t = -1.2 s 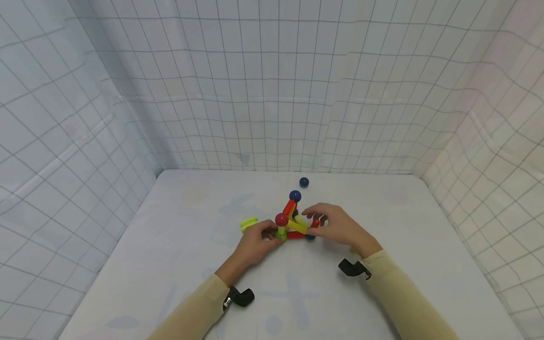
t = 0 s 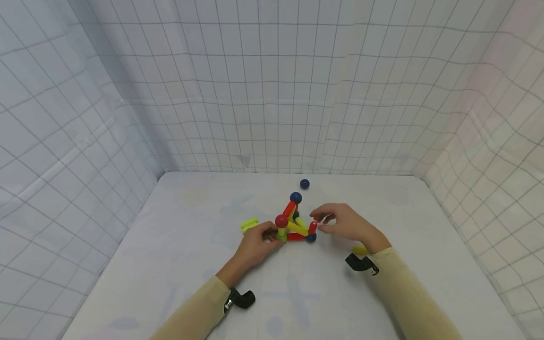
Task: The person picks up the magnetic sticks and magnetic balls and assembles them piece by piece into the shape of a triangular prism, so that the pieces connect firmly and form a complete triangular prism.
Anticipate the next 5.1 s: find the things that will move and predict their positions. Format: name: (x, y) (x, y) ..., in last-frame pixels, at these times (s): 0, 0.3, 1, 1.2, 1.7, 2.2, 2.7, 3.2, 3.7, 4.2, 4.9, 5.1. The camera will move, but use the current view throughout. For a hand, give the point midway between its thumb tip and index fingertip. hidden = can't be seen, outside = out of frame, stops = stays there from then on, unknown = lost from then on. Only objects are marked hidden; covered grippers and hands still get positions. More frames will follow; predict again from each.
blue magnetic ball: (304, 184) (304, 184) (304, 185) (305, 185) (309, 184) (314, 186) (315, 198) (314, 213) (314, 218) stops
left hand: (273, 237) (273, 237) (272, 237) (273, 237) (272, 237) (273, 237) (273, 237) (273, 237) (273, 237) (273, 236) (243, 218) (243, 225)
right hand: (306, 220) (306, 194) (296, 184) (296, 186) (300, 184) (304, 186) (306, 198) (306, 213) (306, 219) (306, 219) (305, 234) (305, 236)

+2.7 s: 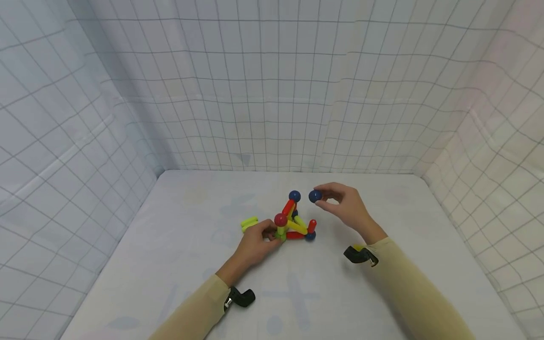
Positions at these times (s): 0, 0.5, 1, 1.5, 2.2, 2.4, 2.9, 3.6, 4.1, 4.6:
blue magnetic ball: (315, 196) (314, 212) (314, 217) stops
short lime-green magnetic stick: (250, 226) (250, 226) (250, 226) (250, 226) (250, 226) (254, 226) (255, 229) (263, 210) (289, 207) (300, 213)
left hand: (272, 236) (273, 236) (273, 236) (273, 235) (243, 217) (243, 224) (245, 231) (255, 213) (280, 209) (291, 215)
right hand: (306, 197) (306, 212) (306, 218) (305, 218) (305, 233) (305, 235) stops

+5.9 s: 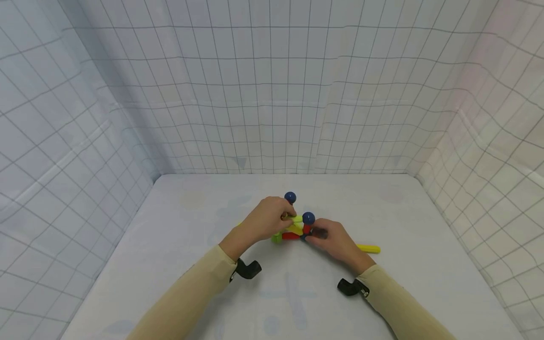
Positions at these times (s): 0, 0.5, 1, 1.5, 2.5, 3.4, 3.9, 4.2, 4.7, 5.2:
blue magnetic ball: (309, 218) (309, 218) (308, 219) (306, 224) (298, 228) (289, 226) (277, 221) stops
short lime-green magnetic stick: (295, 219) (292, 220) (292, 219) (290, 219) (286, 217) (284, 212) (282, 209) stops
left hand: (286, 220) (258, 212) (269, 233) (269, 227) (268, 231) (279, 242) (267, 235) stops
right hand: (297, 235) (298, 236) (298, 235) (294, 240) (301, 223) (299, 222) (297, 231) (295, 234) (296, 234) (300, 232)

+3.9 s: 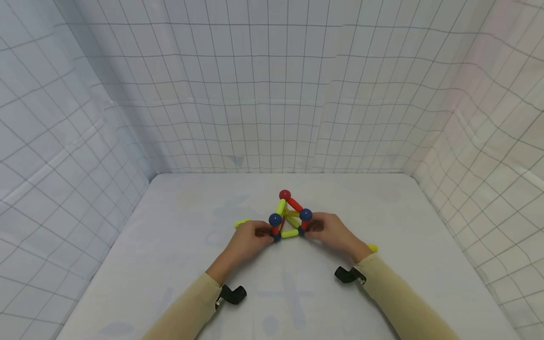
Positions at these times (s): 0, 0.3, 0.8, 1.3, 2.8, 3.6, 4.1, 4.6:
long yellow magnetic stick: (372, 247) (372, 247) (372, 247) (372, 247) (357, 247) (349, 235) (329, 207) (312, 195)
right hand: (295, 230) (294, 233) (294, 233) (299, 231) (349, 250) (341, 237) (322, 209) (303, 196)

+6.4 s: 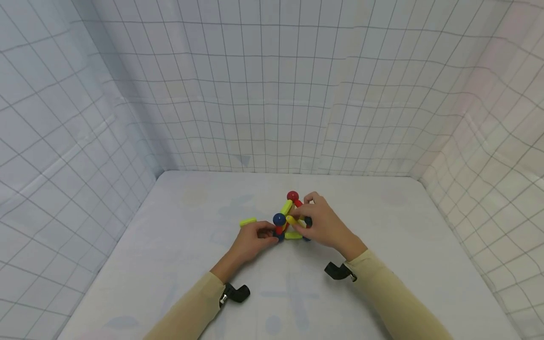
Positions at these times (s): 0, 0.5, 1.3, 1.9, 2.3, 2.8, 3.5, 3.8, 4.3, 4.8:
short lime-green magnetic stick: (248, 222) (248, 222) (248, 222) (248, 222) (250, 222) (249, 219) (282, 206) (294, 210) (297, 216) (297, 218)
left hand: (269, 234) (269, 234) (268, 232) (243, 213) (240, 220) (240, 219) (272, 208) (284, 212) (287, 218) (288, 220)
right hand: (283, 222) (283, 225) (301, 204) (313, 216) (307, 222) (302, 228) (301, 231) stops

